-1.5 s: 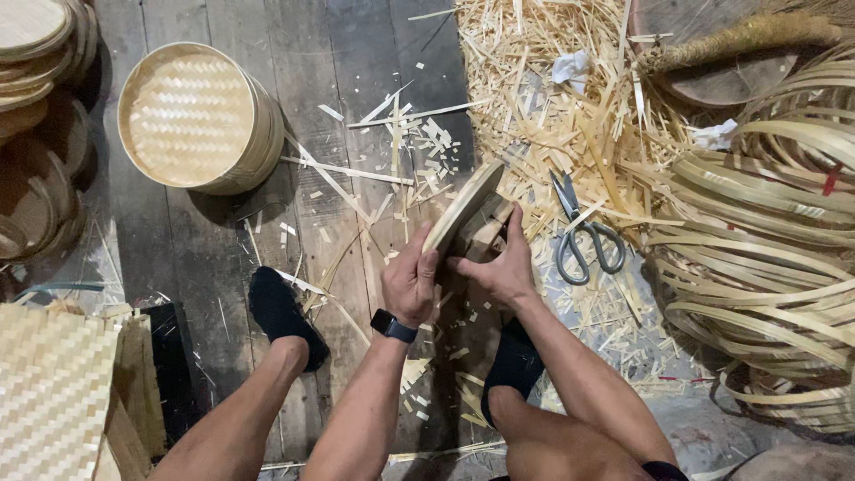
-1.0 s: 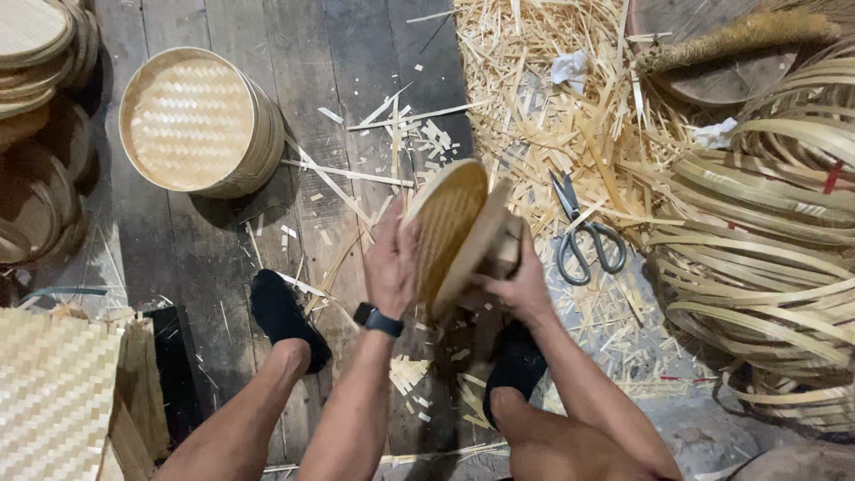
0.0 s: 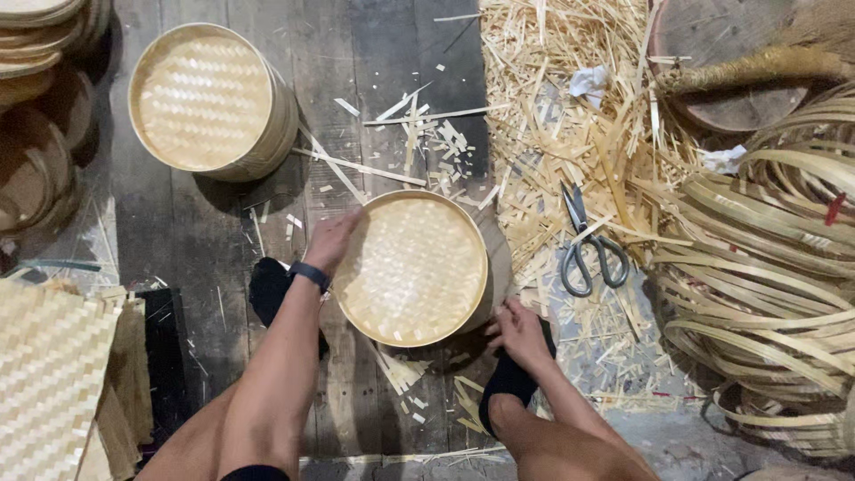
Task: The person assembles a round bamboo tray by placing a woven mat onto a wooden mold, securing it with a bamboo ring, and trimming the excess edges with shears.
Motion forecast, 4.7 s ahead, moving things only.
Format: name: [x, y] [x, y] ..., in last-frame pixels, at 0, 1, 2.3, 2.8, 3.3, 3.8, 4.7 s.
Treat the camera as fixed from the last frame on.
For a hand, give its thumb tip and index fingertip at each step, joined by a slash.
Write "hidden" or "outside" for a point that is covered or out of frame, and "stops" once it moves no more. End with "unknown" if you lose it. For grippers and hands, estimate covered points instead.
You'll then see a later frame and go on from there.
round woven bamboo tray: [410, 267] [419, 194] [193, 98] [195, 94] [221, 77] stops
square woven bamboo mat: [48, 381] [48, 381] [48, 381] [48, 381] [48, 381] [78, 301] [67, 181]
left hand: [357, 212]/[362, 216] [381, 260]/[392, 249] [236, 165]/[239, 144] [230, 165]/[238, 144] [232, 185]/[212, 153] [264, 270]/[247, 231] [322, 273]/[319, 231]
right hand: [499, 310]/[500, 294] [509, 315]/[509, 307] [512, 316]/[516, 308] [512, 315]/[516, 309] [517, 314]/[519, 306] [499, 289]/[495, 300] [510, 286]/[501, 288]

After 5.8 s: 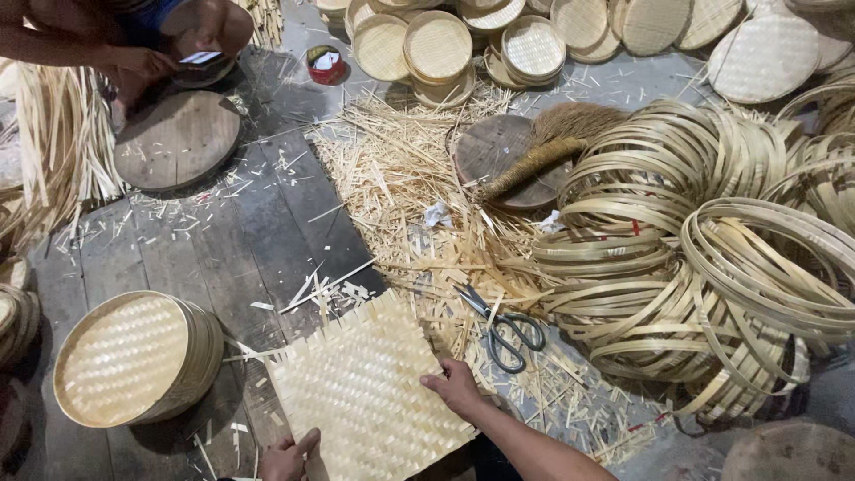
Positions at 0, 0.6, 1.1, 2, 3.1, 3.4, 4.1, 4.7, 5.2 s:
square woven bamboo mat: [367, 394] [374, 383] [369, 375] [356, 396] stops
thin bamboo ring: hidden hidden hidden [768, 271] outside outside [373, 458] [347, 420] [353, 424]
left hand: [319, 426]/[316, 434] [333, 416]/[323, 428] [339, 417]/[329, 424] [425, 464]/[425, 453] [314, 441]/[341, 438] [301, 408]/[336, 466] [260, 408]/[311, 407] [225, 393]/[232, 426] [251, 389]/[244, 425]
right hand: [422, 380]/[433, 377] [423, 377]/[442, 374] [412, 377]/[429, 366] [745, 298]/[755, 290] [356, 425]/[369, 404] outside [351, 373]/[363, 338] [408, 332]/[409, 362] [420, 325]/[451, 350]

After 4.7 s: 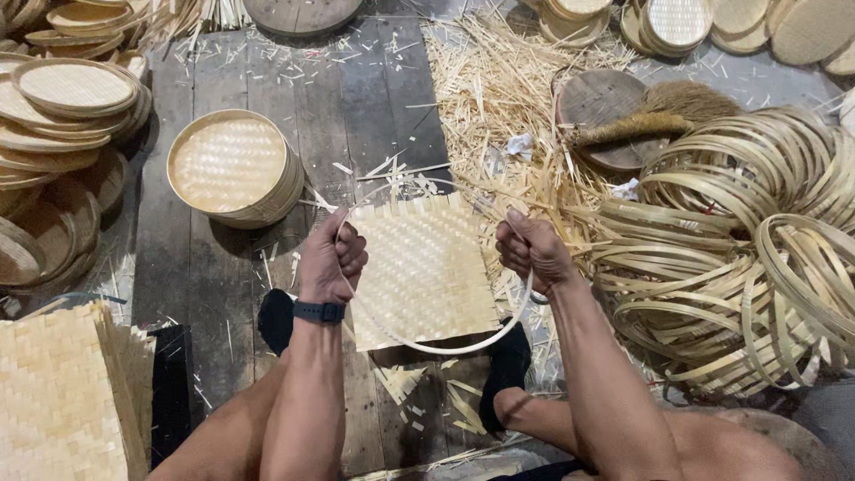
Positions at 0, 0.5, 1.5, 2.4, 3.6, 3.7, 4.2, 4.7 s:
thin bamboo ring: [436, 265] [436, 272] [433, 250] [416, 246] [402, 281] stops
left hand: [340, 208]/[340, 236] [360, 214]/[348, 240] [337, 242]/[354, 262] [326, 261]/[346, 258] [347, 293]/[340, 285] [347, 293]/[339, 284] [347, 297]/[340, 291] [346, 302]/[340, 297]
right hand: [513, 210]/[501, 237] [519, 211]/[537, 242] [517, 211]/[523, 245] [499, 233]/[494, 230] [457, 267]/[461, 263] stops

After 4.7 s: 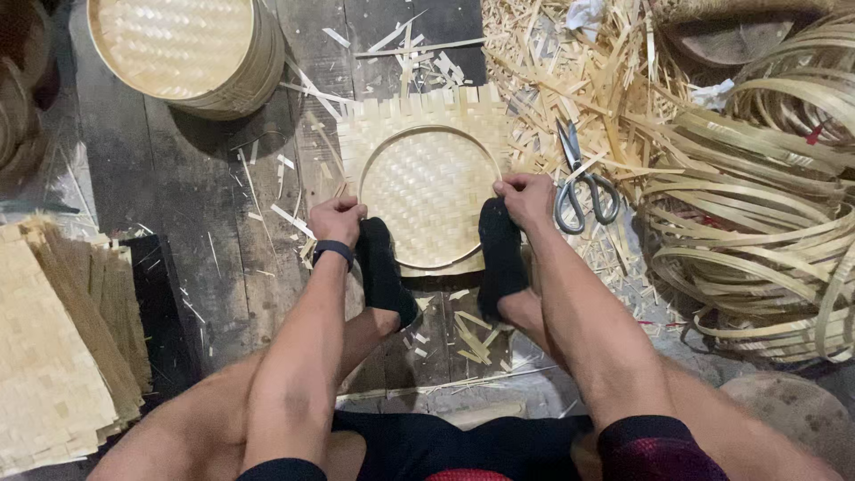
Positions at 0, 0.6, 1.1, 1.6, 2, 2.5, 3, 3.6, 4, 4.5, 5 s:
square woven bamboo mat: [426, 184] [433, 184] [438, 184] [439, 185] [437, 190] [430, 194] [431, 187] [434, 197] [430, 210] stops
thin bamboo ring: [430, 196] [443, 206] [440, 211] [440, 214] [437, 218] [432, 219] [427, 211] [430, 214] [427, 224] [426, 216] [431, 213]
left hand: [362, 210]/[354, 202] [423, 131]/[420, 116] [421, 136]/[418, 129] [424, 136]/[419, 129] [425, 138]/[423, 130] [422, 145]/[424, 135] [423, 129]/[426, 125] [432, 124]/[419, 143] [429, 138]/[423, 154] [369, 163]/[365, 168] [371, 149]/[371, 168]
right hand: [498, 186]/[504, 182] [415, 272]/[411, 217] [418, 272]/[413, 223] [413, 277]/[412, 228] [412, 270]/[411, 234] [456, 273]/[429, 223] [437, 185]/[436, 147] [465, 134]/[473, 134] [468, 148]/[469, 168] [383, 137]/[402, 133] [411, 116]/[413, 105]

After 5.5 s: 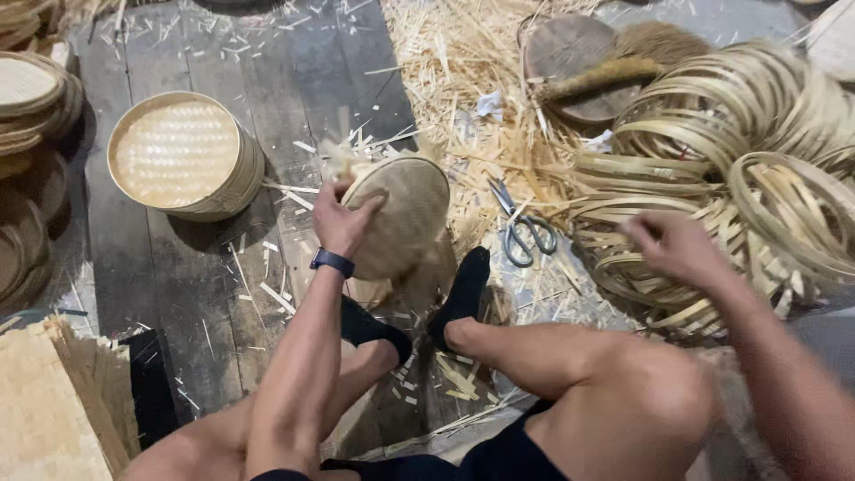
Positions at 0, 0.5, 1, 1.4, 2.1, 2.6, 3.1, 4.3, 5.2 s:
round wooden mold: hidden [408, 273] [380, 275] [381, 256] [400, 260] [407, 262] [410, 268] [412, 281] [411, 280]
square woven bamboo mat: [394, 214] [426, 314] [403, 315] [402, 301] [402, 275] stops
thin bamboo ring: [397, 216] [405, 272] [377, 277] [379, 257] [397, 267] [404, 268] [407, 271] [408, 282] [407, 280]
metal shears: [520, 224] [520, 224] [521, 230] [524, 256] [469, 249] [462, 240] [469, 244] [464, 245] [456, 249]
left hand: [379, 200]/[350, 190] [402, 331]/[408, 322] [388, 299]/[345, 253] [406, 290]/[371, 232] [435, 280]/[383, 237] [433, 294]/[395, 238] [418, 309]/[409, 241] [429, 307]/[396, 247] [433, 307]/[392, 244]
right hand: [621, 231]/[626, 231] [527, 283]/[530, 288] [520, 274]/[543, 244] [529, 289]/[535, 283] [475, 268]/[490, 246] [468, 257]/[487, 237] [478, 254]/[490, 252] [468, 259]/[479, 239] [469, 264]/[482, 250]

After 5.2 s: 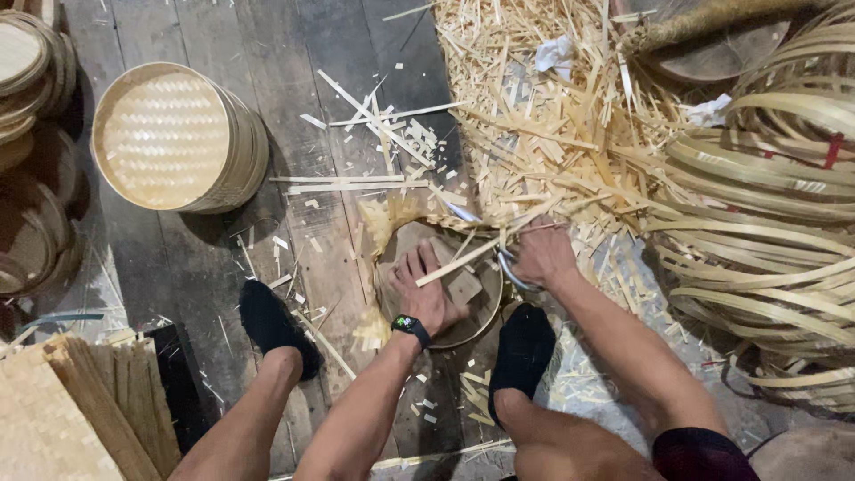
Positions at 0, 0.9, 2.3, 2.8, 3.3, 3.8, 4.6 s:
round wooden mold: [442, 282] [432, 280] [427, 285] stops
square woven bamboo mat: [433, 277] [428, 275] [425, 283] [427, 286] stops
thin bamboo ring: [438, 282] [430, 282] [424, 287] stops
left hand: [468, 311]/[421, 240] [465, 301]/[412, 243] [456, 305]/[398, 246] [444, 319]/[424, 243] [465, 302]/[407, 251] [452, 317]/[422, 248] [442, 332]/[442, 256]
right hand: [516, 254]/[532, 236] [504, 255]/[519, 220] [506, 248]/[523, 251] [504, 266]/[503, 244] [504, 231]/[511, 218] [516, 255]/[521, 256] [506, 266]/[528, 253]

